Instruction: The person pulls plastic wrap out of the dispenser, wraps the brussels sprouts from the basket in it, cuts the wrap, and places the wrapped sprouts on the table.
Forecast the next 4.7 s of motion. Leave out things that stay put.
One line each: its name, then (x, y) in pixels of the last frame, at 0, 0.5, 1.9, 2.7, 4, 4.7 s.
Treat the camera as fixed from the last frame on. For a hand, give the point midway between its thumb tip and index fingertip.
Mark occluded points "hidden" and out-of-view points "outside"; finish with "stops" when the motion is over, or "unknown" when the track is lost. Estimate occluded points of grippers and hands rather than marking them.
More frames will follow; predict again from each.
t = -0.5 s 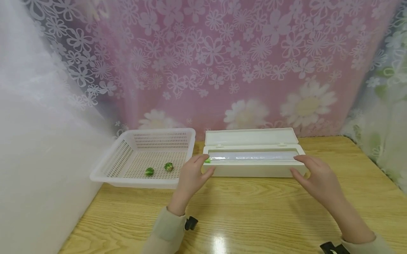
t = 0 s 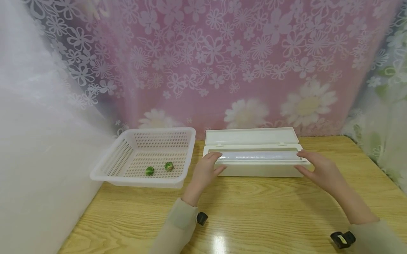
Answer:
left hand: (228, 160) (228, 160) (226, 159) (221, 157) (224, 152) (222, 144)
right hand: (299, 161) (300, 158) (298, 150) (300, 147) (299, 148) (302, 142)

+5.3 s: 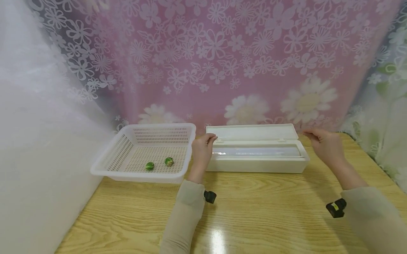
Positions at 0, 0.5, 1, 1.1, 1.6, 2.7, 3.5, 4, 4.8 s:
clear plastic wrap: (258, 143) (258, 141) (260, 140) (260, 140) (262, 138) (268, 150) (268, 167) (263, 175) (262, 182)
left hand: (221, 136) (220, 132) (219, 129) (219, 128) (221, 126) (225, 156) (235, 196) (224, 204) (218, 204)
right hand: (308, 132) (314, 127) (322, 123) (323, 122) (328, 119) (342, 143) (339, 165) (327, 195) (322, 221)

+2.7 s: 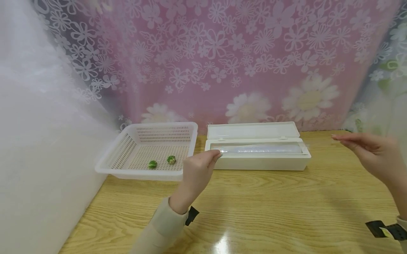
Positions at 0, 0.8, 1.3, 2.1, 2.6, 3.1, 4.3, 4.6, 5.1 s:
clear plastic wrap: (268, 147) (269, 164) (264, 172) (263, 179) (263, 180) (262, 182) stops
left hand: (226, 154) (237, 193) (226, 201) (220, 201) (218, 206) (218, 209) (221, 209) (221, 209) (218, 206)
right hand: (342, 139) (340, 162) (328, 191) (322, 217) (318, 217) (314, 220) (314, 216) (314, 215) (311, 213)

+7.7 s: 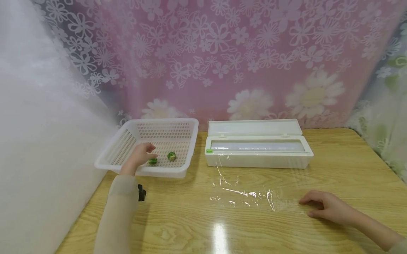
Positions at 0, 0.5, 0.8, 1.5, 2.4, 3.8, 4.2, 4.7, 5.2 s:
green brussels sprout: (153, 162) (153, 161) (153, 160) (153, 162) (160, 139) (249, 180) (255, 191) (255, 196) (254, 197)
left hand: (161, 151) (161, 158) (160, 160) (160, 163) (166, 139) (254, 182) (259, 193) (259, 197) (258, 196)

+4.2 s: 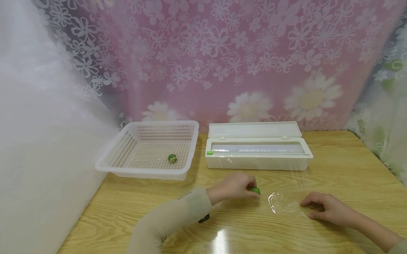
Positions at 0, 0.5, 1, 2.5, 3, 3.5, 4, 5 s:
clear plastic wrap: (262, 186) (262, 186) (262, 186) (262, 183) (261, 180) stops
left hand: (260, 195) (259, 198) (258, 198) (259, 196) (260, 204) (260, 196) (259, 191) (258, 182)
right hand: (308, 209) (308, 209) (305, 208) (288, 206) (288, 198) (289, 195) (273, 188) (262, 191)

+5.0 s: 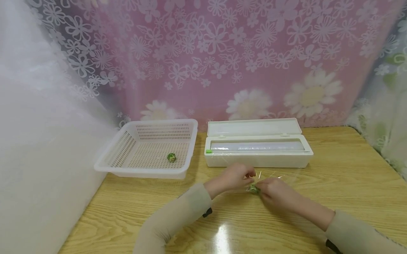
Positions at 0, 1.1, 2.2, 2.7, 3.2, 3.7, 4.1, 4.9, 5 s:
green brussels sprout: (254, 188) (255, 183) (254, 177) stops
left hand: (258, 180) (256, 183) (253, 177) (245, 177) (236, 172) (235, 176) (232, 173) (227, 173) (227, 173)
right hand: (262, 189) (260, 181) (260, 177) (260, 176) (267, 175) (272, 179) (276, 177) (278, 180) (279, 180)

